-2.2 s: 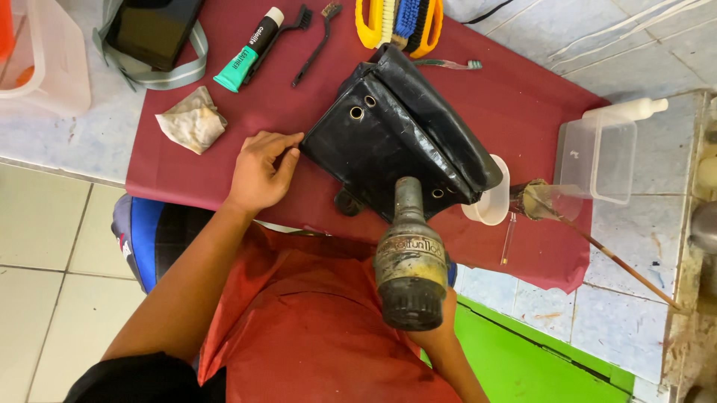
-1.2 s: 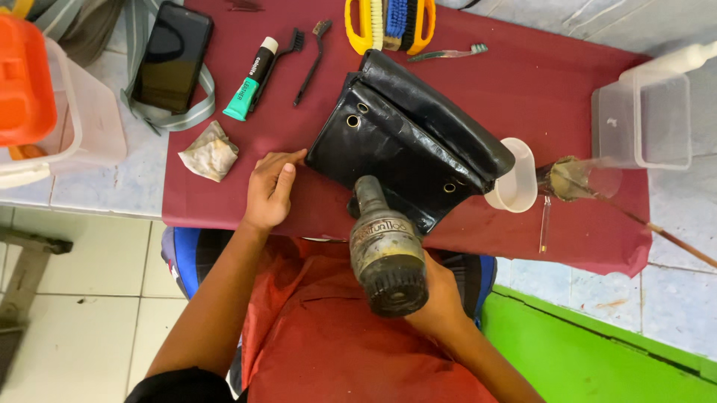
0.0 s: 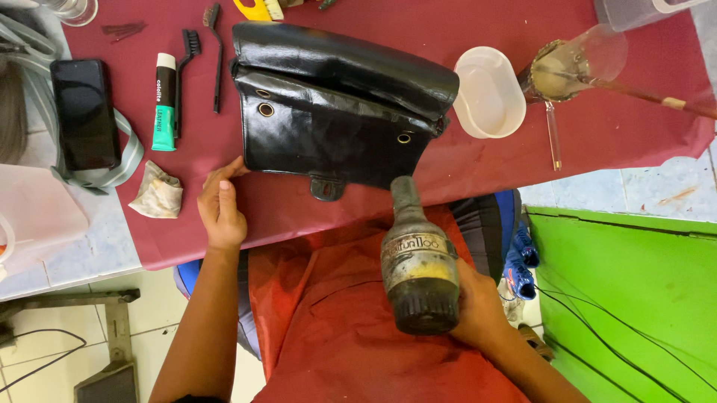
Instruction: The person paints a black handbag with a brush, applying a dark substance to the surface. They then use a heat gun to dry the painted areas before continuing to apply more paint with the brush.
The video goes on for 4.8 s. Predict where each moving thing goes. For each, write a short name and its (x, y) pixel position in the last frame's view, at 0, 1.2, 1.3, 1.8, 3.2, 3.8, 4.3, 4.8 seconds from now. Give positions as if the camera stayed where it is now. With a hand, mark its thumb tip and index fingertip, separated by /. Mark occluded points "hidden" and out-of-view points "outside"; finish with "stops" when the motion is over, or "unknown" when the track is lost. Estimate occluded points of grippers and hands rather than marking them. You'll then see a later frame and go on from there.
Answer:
worn black and yellow heat gun: (418, 261) (380, 246) (379, 245) (376, 240) (307, 212) (401, 236) (439, 242) (444, 258)
left hand: (224, 182)/(241, 160) (231, 183)/(243, 156) (230, 183)/(243, 156) (229, 187)/(243, 157) (208, 199)/(236, 162) (216, 199)/(240, 164) (146, 134)/(136, 113) (114, 102)/(49, 88)
right hand: (429, 298)/(436, 268) (400, 281)/(407, 261) (395, 283)/(404, 258) (394, 278)/(405, 260) (329, 245)/(355, 246) (414, 278)/(421, 248) (443, 286)/(451, 251) (462, 289)/(464, 272)

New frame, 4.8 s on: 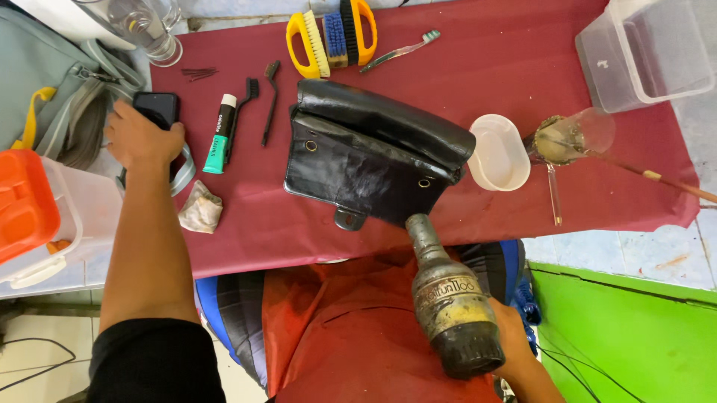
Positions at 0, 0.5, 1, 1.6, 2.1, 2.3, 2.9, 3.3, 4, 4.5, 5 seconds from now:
worn black and yellow heat gun: (450, 297) (455, 289) (458, 288) (473, 289) (472, 281) (474, 278) (474, 274) (497, 260) (457, 270) (419, 265) (391, 250)
left hand: (178, 129)/(129, 112) (199, 125)/(143, 106) (296, 199)/(274, 180) (275, 202)/(281, 196) (267, 203)/(278, 200) (254, 202)/(277, 199) (234, 201)/(275, 196) (230, 202)/(274, 196) (228, 203)/(271, 198) stops
right hand: (466, 328)/(469, 312) (467, 325)/(469, 299) (474, 320)/(478, 305) (515, 307)/(504, 304) (469, 329)/(474, 304) (467, 324)/(471, 305) (475, 324)/(475, 298) (488, 310)/(497, 281) (458, 322)/(462, 292) (424, 308)/(429, 291) (406, 292)/(411, 282)

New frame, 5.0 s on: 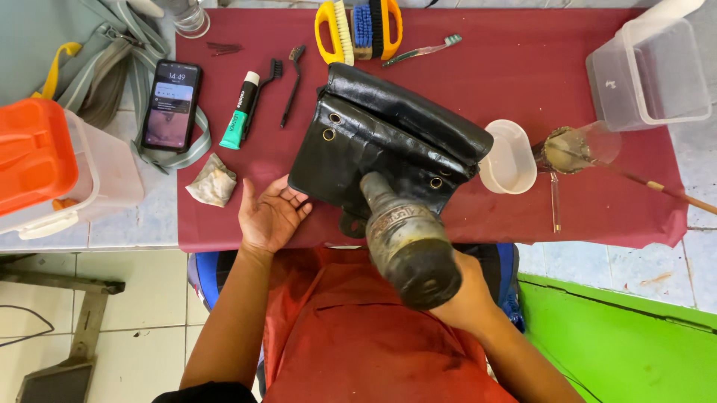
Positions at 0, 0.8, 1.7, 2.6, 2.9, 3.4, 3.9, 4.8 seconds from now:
worn black and yellow heat gun: (406, 240) (384, 218) (474, 261) (468, 279) (462, 284) (459, 266) (595, 292) (641, 167)
left hand: (244, 179)/(291, 178) (240, 180)/(291, 176) (248, 182)/(294, 171) (366, 240)/(359, 212) (367, 240)/(360, 211) (367, 240)/(360, 211) (370, 236)/(356, 206) (297, 196)/(357, 174)
right hand: (417, 280)/(423, 271) (382, 249)/(395, 245) (482, 300)/(478, 282) (474, 326)/(480, 312) (470, 329)/(480, 320) (459, 304)/(471, 277) (539, 302)/(563, 288) (598, 192)/(626, 198)

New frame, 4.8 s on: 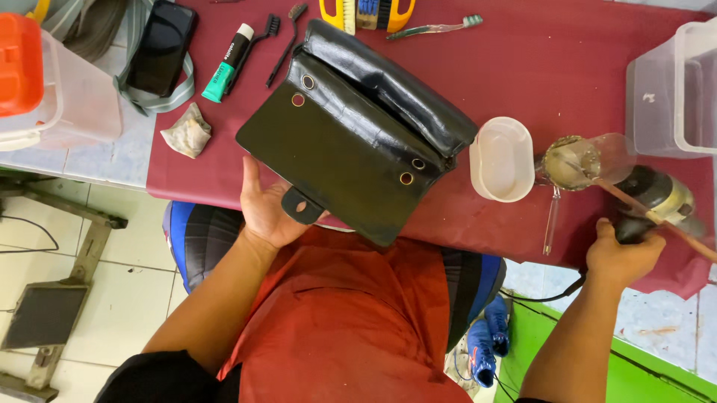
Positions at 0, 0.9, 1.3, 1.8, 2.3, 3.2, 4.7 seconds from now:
long wooden paintbrush: (652, 215) (652, 215) (652, 215) (652, 215) (652, 215) (664, 243) (480, 312)
left hand: (248, 156)/(323, 146) (295, 192)/(337, 167) (299, 188)/(344, 165) (293, 194)/(340, 165) (293, 192)/(342, 171) (293, 185)/(345, 158) (300, 188)/(345, 175)
right hand: (606, 219)/(637, 231) (460, 255)/(468, 248) (392, 241)/(394, 225) (391, 239)/(393, 225) (384, 244)/(386, 229) (656, 205)/(638, 191) (483, 312)/(472, 293)

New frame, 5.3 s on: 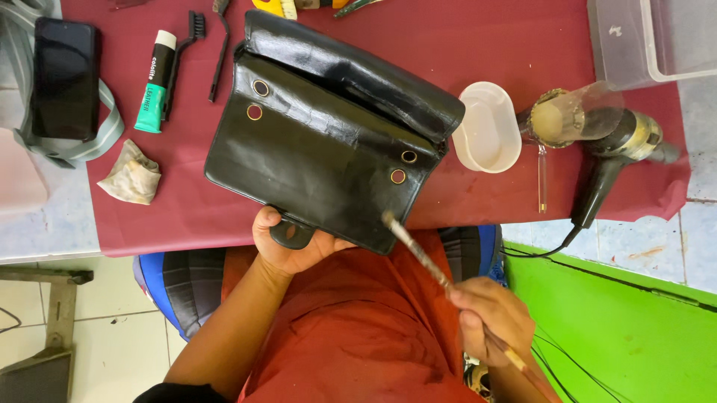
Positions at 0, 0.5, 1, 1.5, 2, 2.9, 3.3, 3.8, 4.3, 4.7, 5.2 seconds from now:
black leather handbag: (333, 131) (331, 132) (329, 131) (325, 135) (319, 135) stops
long wooden paintbrush: (482, 319) (475, 304) (456, 312) (466, 308) (435, 276) (396, 280) (389, 286) (400, 266) (387, 283) (383, 268) (358, 298)
left hand: (281, 216)/(328, 189) (278, 217)/(325, 192) (279, 218)/(321, 191) (282, 223)/(323, 191) (283, 225)/(323, 193) (288, 224)/(322, 200) stops
right hand: (470, 311)/(455, 295) (470, 304)/(456, 287) (457, 312)/(444, 296) (487, 299)/(469, 290) (460, 273)/(449, 259) (426, 268)/(415, 259) (420, 282)/(411, 272) (426, 257)/(416, 249) (416, 273)/(403, 265) (408, 263)/(400, 252) (387, 280)/(376, 274)

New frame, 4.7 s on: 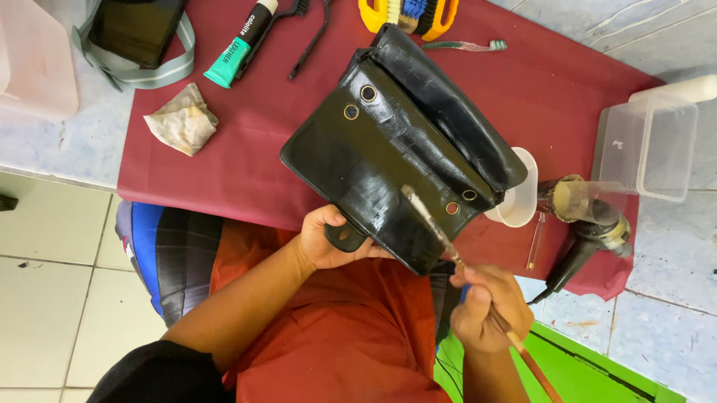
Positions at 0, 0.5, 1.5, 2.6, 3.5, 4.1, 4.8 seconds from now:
long wooden paintbrush: (482, 294) (453, 316) (468, 297) (447, 303) (449, 302) (442, 299) (450, 283)
left hand: (344, 223)/(387, 208) (344, 221)/(383, 210) (345, 221)/(383, 210) (345, 221)/(383, 208) (345, 220)/(378, 215) (345, 221)/(377, 219) (345, 222)/(388, 212)
right hand: (476, 293)/(463, 281) (455, 304)/(437, 295) (459, 289)/(442, 281) (441, 284)/(426, 280) (437, 280)/(422, 275) (432, 281)/(418, 274) (431, 272)/(422, 262)

